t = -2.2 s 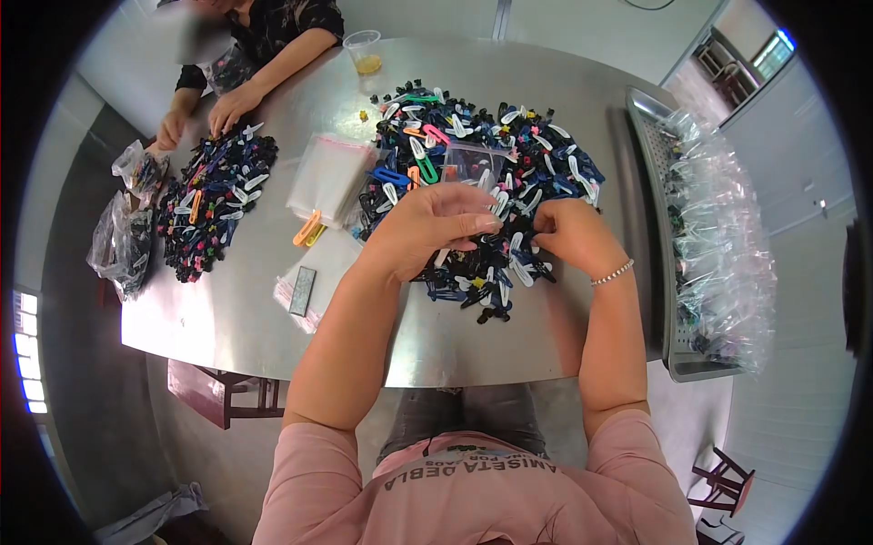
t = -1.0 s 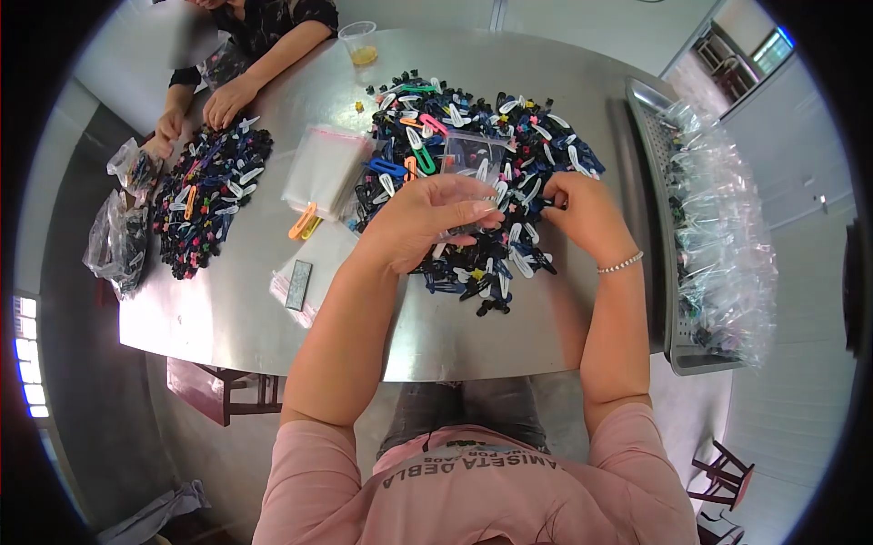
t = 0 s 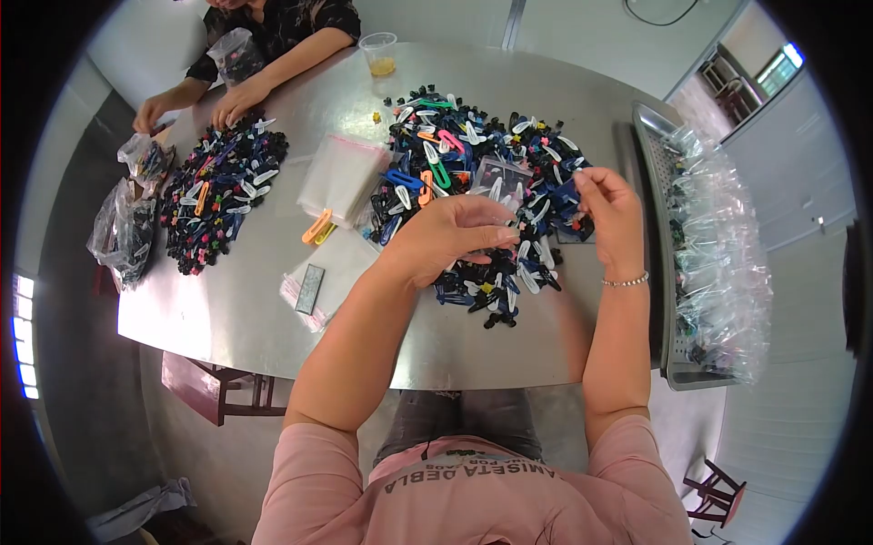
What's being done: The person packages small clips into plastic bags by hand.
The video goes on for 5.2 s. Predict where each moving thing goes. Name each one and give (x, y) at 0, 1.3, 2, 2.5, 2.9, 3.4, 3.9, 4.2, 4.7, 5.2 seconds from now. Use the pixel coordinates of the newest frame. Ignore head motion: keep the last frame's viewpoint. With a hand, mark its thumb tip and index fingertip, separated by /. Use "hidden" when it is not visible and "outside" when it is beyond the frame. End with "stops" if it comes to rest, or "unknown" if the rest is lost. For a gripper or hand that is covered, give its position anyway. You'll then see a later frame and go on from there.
clear plastic bag: (499, 191) (556, 181) (710, 246) hidden hidden hidden hidden hidden hidden hidden
clear plastic bag: hidden hidden hidden hidden hidden hidden hidden hidden (335, 287) (393, 306)
left hand: (511, 230)/(511, 219) (511, 223)/(520, 226) (514, 232)/(522, 231) (510, 226)/(514, 221) (406, 339)/(398, 322) (365, 320)/(339, 292) (349, 302)/(345, 292) (348, 302)/(346, 302) (328, 289)/(320, 292) (350, 274)/(366, 280)
right hand: (567, 186)/(567, 186) (586, 183)/(582, 183) (718, 242)/(720, 239) (563, 323)/(571, 295) (560, 317)/(564, 298) (559, 322)/(560, 310) (558, 327)/(559, 317) (558, 327)/(558, 317) (558, 327)/(558, 317) (534, 338)/(548, 308)

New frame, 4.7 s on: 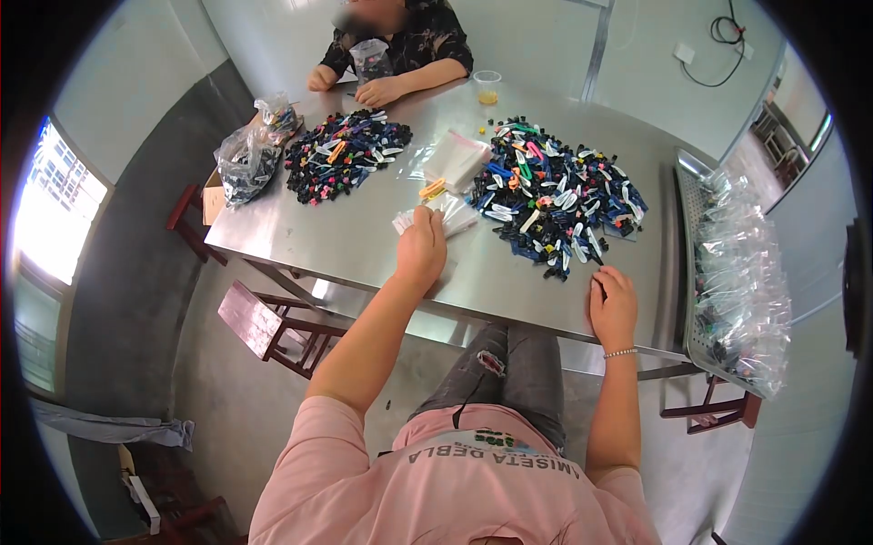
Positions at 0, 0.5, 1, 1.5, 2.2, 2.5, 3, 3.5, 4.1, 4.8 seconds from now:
clear plastic bag: (443, 218) (485, 231) (560, 188) (575, 172) (583, 187) (586, 186) (578, 207) (560, 176) (546, 165) (547, 165)
left hand: (439, 217)/(431, 220) (463, 201)/(471, 209) (511, 173)/(527, 181) (570, 186)/(572, 189) (569, 206)/(573, 203) (565, 219)/(581, 210) (571, 243)/(587, 223) (567, 204)/(569, 193) (555, 184)/(556, 179) (557, 185)/(558, 182)
right hand: (598, 283)/(598, 276) (579, 279)/(591, 252) (571, 186)/(571, 189) (604, 173)/(619, 153) (578, 197)/(580, 190) (575, 204)/(574, 200) (564, 224)/(572, 225) (602, 207)/(605, 194) (556, 236)/(547, 226) (587, 197)/(587, 199)

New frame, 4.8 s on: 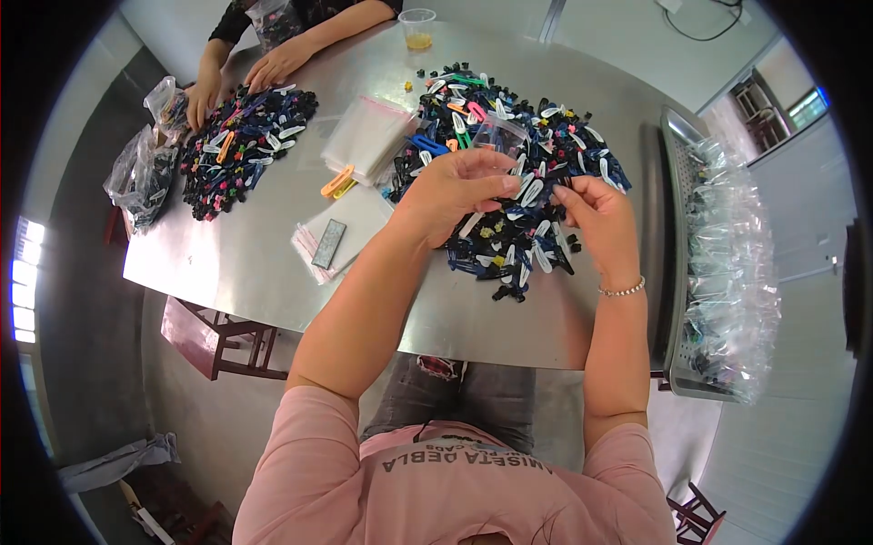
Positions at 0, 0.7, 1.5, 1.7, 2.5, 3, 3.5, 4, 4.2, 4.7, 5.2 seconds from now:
clear plastic bag: (498, 146) (540, 186) (504, 145) (511, 145) (552, 195) (506, 147) (510, 151) (510, 148) (512, 150) (522, 152) (560, 195)
long dark brown hair clip: hidden hidden hidden hidden (582, 207) (501, 177) (501, 190) (501, 186) (505, 187) (511, 191) (538, 233)
small yellow claw clip: hidden hidden hidden hidden hidden (498, 261) hidden hidden hidden hidden (558, 217)
left hand: (513, 179)/(514, 168) (540, 225)/(544, 204) (499, 161)/(519, 161) (504, 166)/(522, 166) (545, 223)/(551, 222) (494, 153)/(521, 159) (499, 160)/(518, 168) (491, 150)/(520, 165) (492, 151)/(523, 165) (500, 161)/(529, 171) (537, 211)/(562, 211)
right hand: (558, 191)/(557, 193) (573, 189)/(577, 162) (578, 240)/(579, 229) (574, 220)/(577, 211) (565, 201)/(570, 176) (568, 201)/(566, 190) (502, 271)/(496, 261) (493, 282)/(493, 278) (497, 285)/(497, 280) (509, 267)/(507, 265) (577, 187)/(572, 170)

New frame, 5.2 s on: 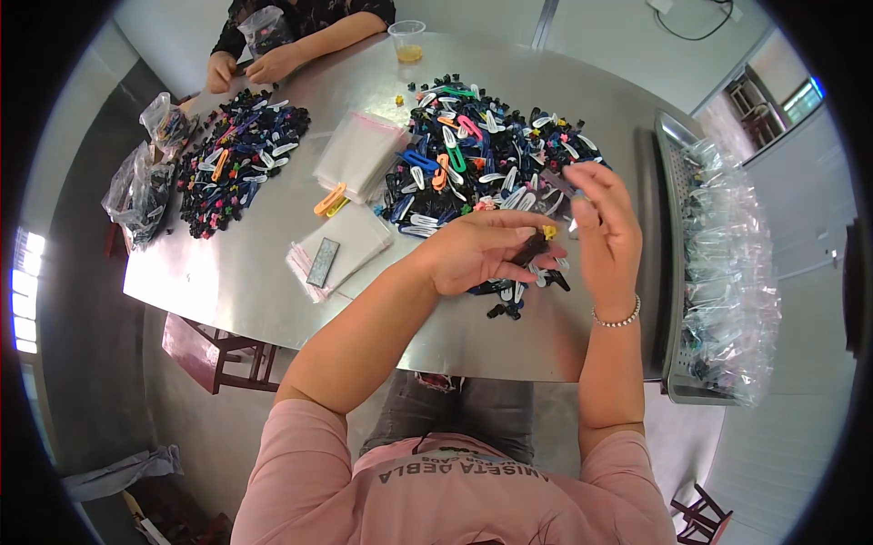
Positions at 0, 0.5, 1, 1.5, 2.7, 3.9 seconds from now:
clear plastic bag: (548, 211) (560, 201) (700, 278) (710, 342) (722, 329) hidden
perforated metal tray of bagged clips: (711, 259) (711, 259) (711, 259) (711, 259) (722, 276) (727, 280)
long dark brown hair clip: (529, 248) (551, 215) (675, 283) (682, 341) hidden hidden
small yellow claw clip: (548, 232) (561, 207) (671, 267) (687, 329) (700, 334) hidden
left hand: (526, 227)/(553, 225) (529, 221)/(547, 231) (537, 239)/(552, 247) (541, 254)/(557, 250) (685, 365)/(677, 373) (705, 362)/(695, 373)
right hand: (566, 201)/(561, 184) (594, 192)/(594, 196) (720, 273)/(715, 268) (721, 343)/(721, 340) (684, 387)/(688, 377) (651, 355)/(662, 347)

